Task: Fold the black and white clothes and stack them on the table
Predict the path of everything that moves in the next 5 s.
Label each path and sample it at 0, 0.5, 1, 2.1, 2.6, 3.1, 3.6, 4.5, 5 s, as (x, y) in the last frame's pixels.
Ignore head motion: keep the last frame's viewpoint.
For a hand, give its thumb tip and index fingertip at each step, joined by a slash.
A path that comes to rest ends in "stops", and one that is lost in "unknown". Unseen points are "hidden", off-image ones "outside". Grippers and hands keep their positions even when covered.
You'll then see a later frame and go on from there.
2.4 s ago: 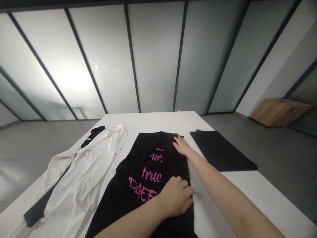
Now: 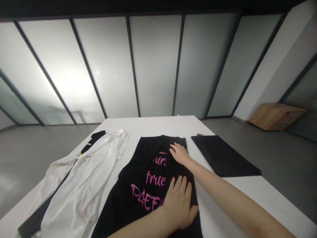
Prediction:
black T-shirt with pink lettering: (155, 178) (155, 178) (155, 176) (158, 171) (158, 170) (155, 166) stops
right hand: (171, 149)/(171, 145) (180, 144)/(185, 146) (175, 135)/(177, 136) (174, 147)/(175, 143) (178, 139)/(175, 140) unknown

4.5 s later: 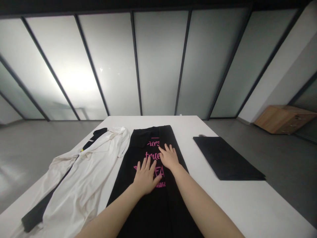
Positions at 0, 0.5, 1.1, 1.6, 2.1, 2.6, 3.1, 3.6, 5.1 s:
black T-shirt with pink lettering: (154, 166) (153, 166) (153, 166) (157, 166) (162, 166) stops
left hand: (160, 175)/(155, 160) (156, 180)/(155, 165) (130, 158)/(131, 153) (131, 160)/(132, 154) (134, 162)/(136, 155) (133, 163)/(136, 156) (133, 167)/(140, 157) (135, 164)/(139, 156) (133, 162)/(137, 156)
right hand: (160, 154)/(158, 147) (162, 154)/(158, 151) (179, 167)/(182, 160) (188, 164)/(189, 158) (183, 159)/(184, 151) (163, 172)/(163, 162) (147, 149)/(143, 144) (145, 145)/(146, 148) (135, 232)/(126, 212)

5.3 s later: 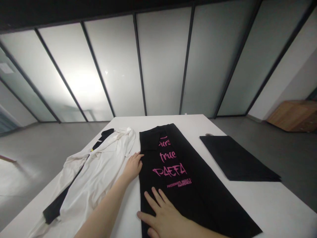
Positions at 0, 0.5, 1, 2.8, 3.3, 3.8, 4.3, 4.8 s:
right hand: (147, 236)/(137, 215) outside outside/(151, 236) outside (187, 227)/(175, 221) (203, 213)/(192, 211) (190, 202)/(182, 196) (198, 209)/(191, 204)

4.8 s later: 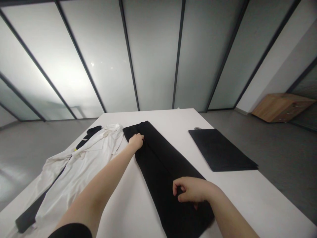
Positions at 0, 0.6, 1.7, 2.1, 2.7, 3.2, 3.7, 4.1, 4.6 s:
left hand: (140, 140)/(143, 140) (144, 141)/(141, 137) (146, 136)/(143, 133) (150, 146)/(147, 140) (136, 141)/(139, 134) (145, 144)/(148, 141) (153, 148)/(148, 142) (158, 151)/(150, 143) (167, 156)/(164, 148)
right hand: (182, 201)/(176, 197) (183, 195)/(182, 196) (146, 216)/(144, 183) (147, 188)/(144, 174) (141, 155)/(138, 154) (142, 188)/(142, 171) (154, 200)/(149, 186) (162, 188)/(158, 173) (171, 179)/(168, 181)

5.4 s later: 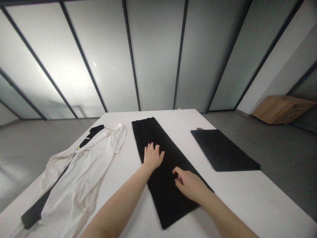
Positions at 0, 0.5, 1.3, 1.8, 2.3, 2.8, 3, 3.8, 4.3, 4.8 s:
black T-shirt with pink lettering: (161, 159) (161, 159) (162, 159) (163, 160) (164, 160) (156, 159) (150, 156) (148, 162) (148, 165) (148, 165)
left hand: (163, 151)/(158, 147) (163, 152)/(158, 146) (163, 151)/(157, 143) (150, 163)/(144, 153) (149, 156)/(149, 155) (145, 141)/(143, 137) (141, 139)/(140, 133) (149, 160)/(146, 153) (150, 154)/(143, 145) (149, 147)/(142, 140)
right hand: (178, 180)/(173, 176) (182, 181)/(177, 186) (179, 177)/(173, 174) (185, 168)/(184, 158) (183, 172)/(176, 162) (175, 178)/(168, 166) (165, 191)/(159, 177) (170, 205)/(161, 196) (167, 193)/(161, 185) (167, 206)/(163, 203)

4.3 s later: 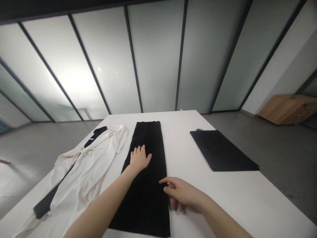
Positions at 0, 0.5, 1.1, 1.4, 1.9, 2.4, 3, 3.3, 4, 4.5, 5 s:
black T-shirt with pink lettering: (147, 164) (147, 164) (151, 167) (151, 168) (153, 172) (153, 172) (152, 165) (152, 162) (152, 173) (153, 176) (156, 175)
left hand: (149, 154)/(143, 146) (149, 147)/(143, 141) (157, 159)/(152, 149) (157, 161)/(153, 150) (158, 175)/(156, 159) (159, 174)/(156, 159) (162, 154)/(159, 144) (160, 152)/(159, 141) (154, 176)/(156, 165) (142, 144)/(144, 142) (151, 152)/(154, 148)
right hand: (164, 191)/(158, 184) (164, 203)/(160, 200) (165, 188)/(162, 184) (169, 168)/(170, 160) (169, 176)/(167, 176) (174, 156)/(173, 151) (170, 142)/(171, 136) (171, 141)/(172, 137) (179, 164)/(177, 164) (153, 154)/(149, 151) (156, 141)/(161, 135)

